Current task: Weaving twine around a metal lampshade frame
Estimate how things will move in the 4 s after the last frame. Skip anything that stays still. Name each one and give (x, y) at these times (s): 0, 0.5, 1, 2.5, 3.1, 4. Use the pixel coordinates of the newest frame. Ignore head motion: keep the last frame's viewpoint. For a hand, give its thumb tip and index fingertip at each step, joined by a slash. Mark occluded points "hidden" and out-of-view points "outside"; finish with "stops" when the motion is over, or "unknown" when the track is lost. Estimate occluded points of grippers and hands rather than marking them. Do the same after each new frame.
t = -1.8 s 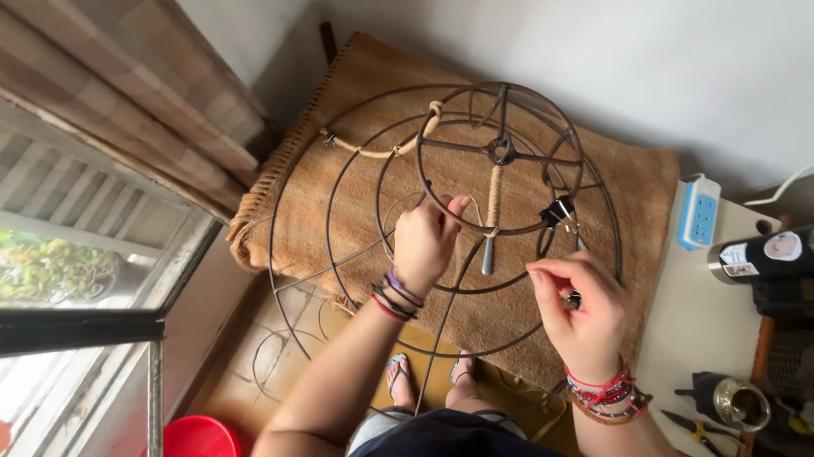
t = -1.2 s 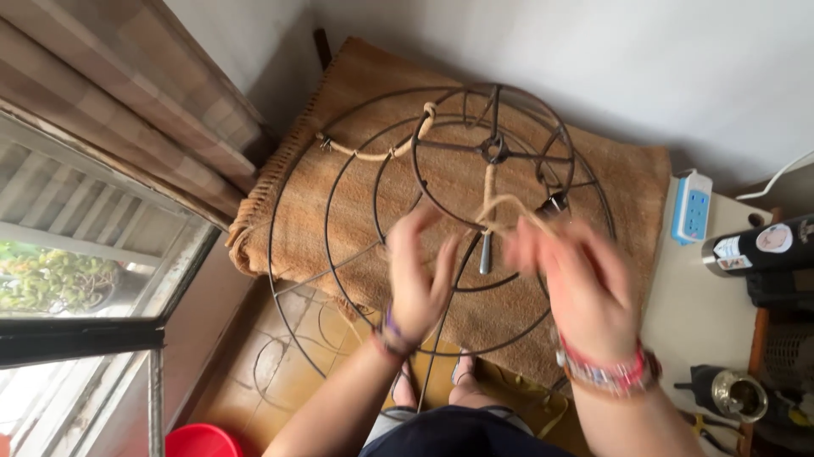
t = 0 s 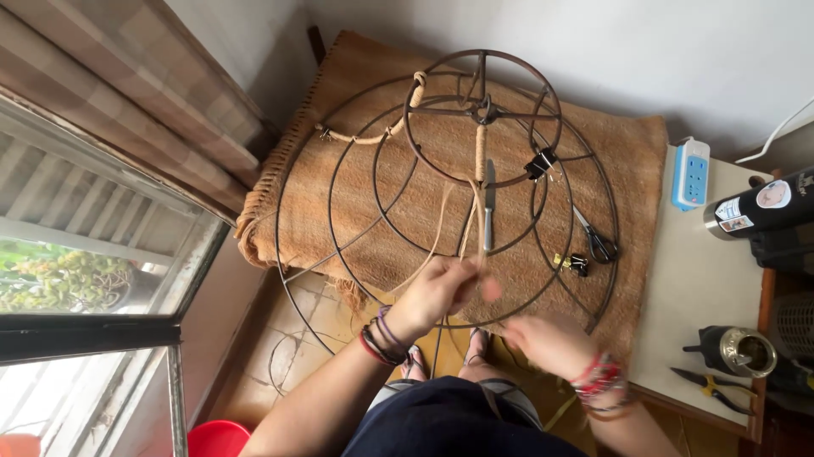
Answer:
left hand: (479, 258)/(493, 297) (470, 273)/(463, 296) (488, 263)/(469, 302) (479, 266)/(462, 271) (483, 265)/(461, 290) (486, 267)/(458, 276)
right hand: (510, 330)/(522, 346) (495, 315)/(483, 300) (523, 272)/(489, 237) (520, 283)/(511, 314) (505, 299)/(487, 299) (491, 282)/(477, 282)

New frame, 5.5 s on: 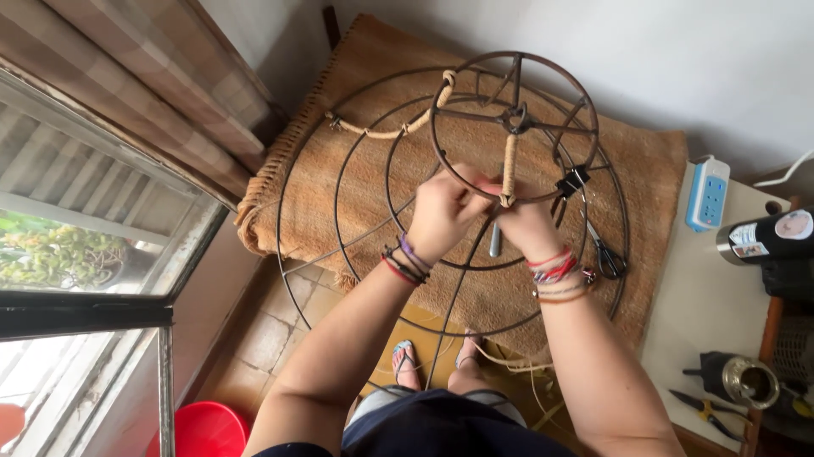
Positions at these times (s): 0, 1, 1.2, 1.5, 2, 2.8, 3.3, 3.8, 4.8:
long beige twine strand: (496, 203) (504, 292) (504, 299) (498, 304) (490, 306) (487, 279) (455, 286) (466, 272) (488, 295)
left hand: (500, 192)/(491, 189) (390, 264)/(392, 259) (433, 229)/(433, 214) (287, 252)/(274, 238) (298, 220)/(301, 210) (497, 184)/(507, 195) (401, 271)/(429, 301) (299, 270)/(303, 264) (337, 238)/(347, 236)
right hand: (494, 194)/(494, 194) (511, 225)/(503, 209) (512, 224)/(503, 209) (511, 224)/(503, 209) (510, 224)/(503, 210) (494, 186)/(487, 180) (489, 233)/(472, 208) (497, 223)/(476, 220) (498, 222)/(476, 224)

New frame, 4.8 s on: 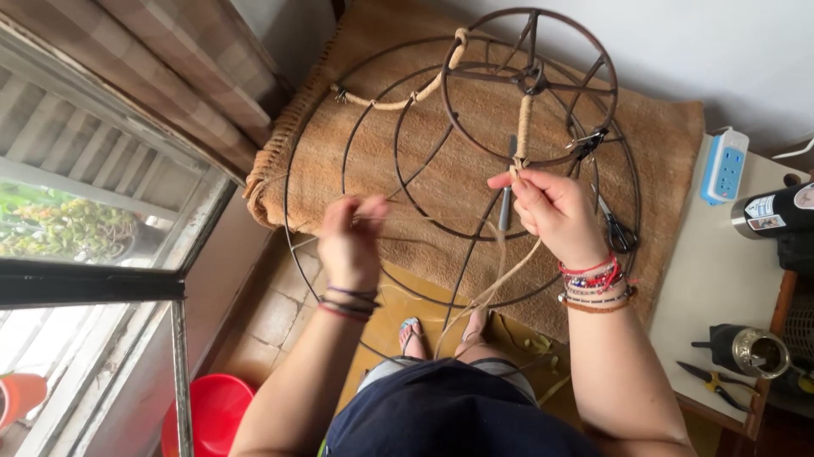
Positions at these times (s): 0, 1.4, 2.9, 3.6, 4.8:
long beige twine strand: (502, 260) (501, 260) (483, 250) (524, 279) (461, 221)
left hand: (350, 205)/(360, 203) (320, 206)/(318, 194) (302, 235)/(301, 249) (434, 200)/(435, 204) (490, 271)/(488, 275)

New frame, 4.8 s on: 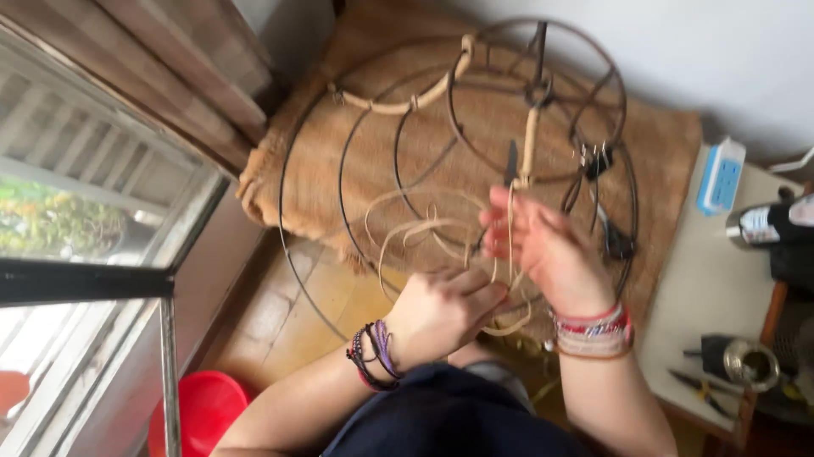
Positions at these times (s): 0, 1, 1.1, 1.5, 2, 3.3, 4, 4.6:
long beige twine strand: (464, 241) (494, 254) (483, 256) (483, 258) (475, 268) (478, 262) (486, 253) (475, 255)
left hand: (493, 295)/(491, 298) (519, 207)/(541, 181) (519, 205)/(539, 186) (497, 300)/(485, 302) (353, 294)/(349, 305) (472, 360)/(477, 352) (515, 211)/(523, 188) (518, 347)/(526, 304)
right hand: (529, 217)/(496, 204) (538, 184)/(529, 176) (518, 183)/(506, 168) (522, 223)/(505, 220) (519, 213)/(505, 213) (512, 215)/(494, 218) (514, 179)/(506, 172) (518, 233)/(507, 214)

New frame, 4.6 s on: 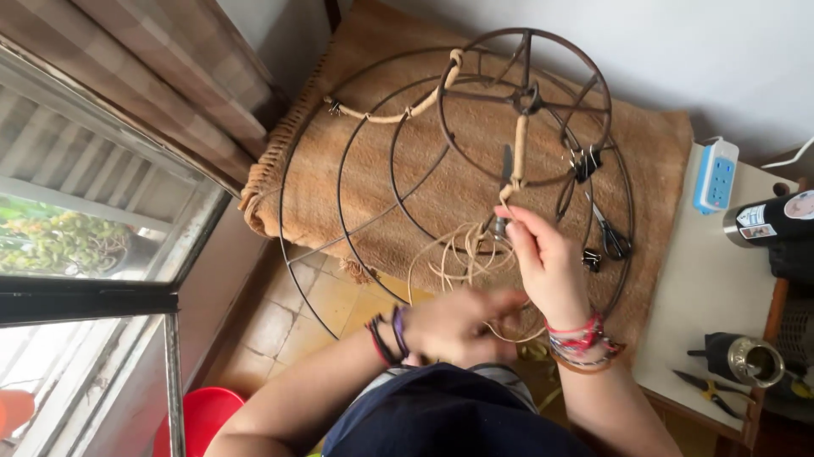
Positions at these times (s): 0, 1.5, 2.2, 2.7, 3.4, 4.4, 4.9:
long beige twine strand: (471, 254) (484, 250) (514, 255) (513, 249) (499, 253) (482, 259) (485, 247)
large black binder clip: (585, 164) (585, 164) (568, 178) (548, 188) (505, 197) stops
left hand: (515, 343)/(522, 300) (503, 210)/(520, 181) (505, 206)/(495, 208) (505, 209)/(496, 211) (487, 206)/(487, 217) (466, 354)/(463, 362) (418, 319)/(423, 328)
right hand: (512, 231)/(500, 213) (528, 184)/(519, 188) (568, 175)/(561, 164) (562, 206)/(564, 180) (508, 204)/(518, 183) (468, 306)/(453, 298) (462, 317)/(443, 310)

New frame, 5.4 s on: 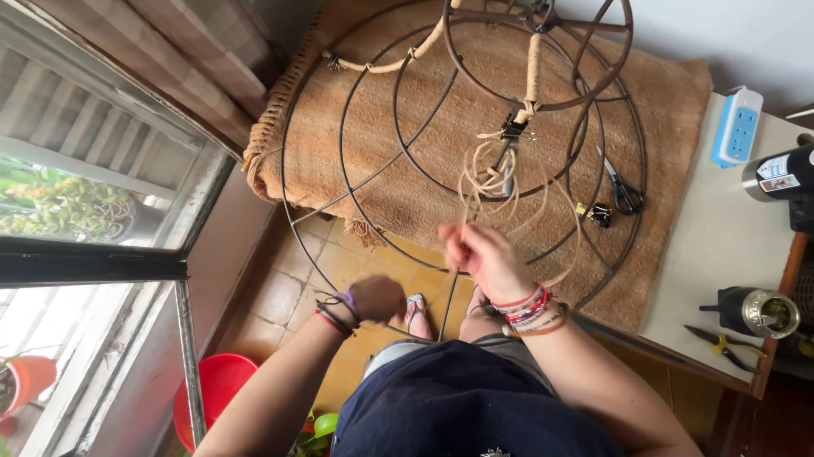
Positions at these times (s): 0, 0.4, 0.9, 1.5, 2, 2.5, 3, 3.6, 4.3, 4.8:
left hand: (409, 306)/(405, 313) (402, 299)/(393, 295) (425, 275)/(419, 282) (466, 221)/(459, 215) (471, 294)/(484, 291) (436, 241)/(442, 272) (414, 224)/(435, 225) (455, 237)/(450, 242) (415, 223)/(438, 223) (412, 297)/(438, 278)
right hand: (458, 241)/(434, 239) (465, 247)/(442, 239) (452, 269)/(438, 278) (496, 271)/(488, 265) (469, 261)/(452, 263) (444, 298)/(444, 302) (441, 318)/(439, 318) (479, 231)/(465, 219) (462, 296)/(456, 304) (452, 266)/(439, 270)

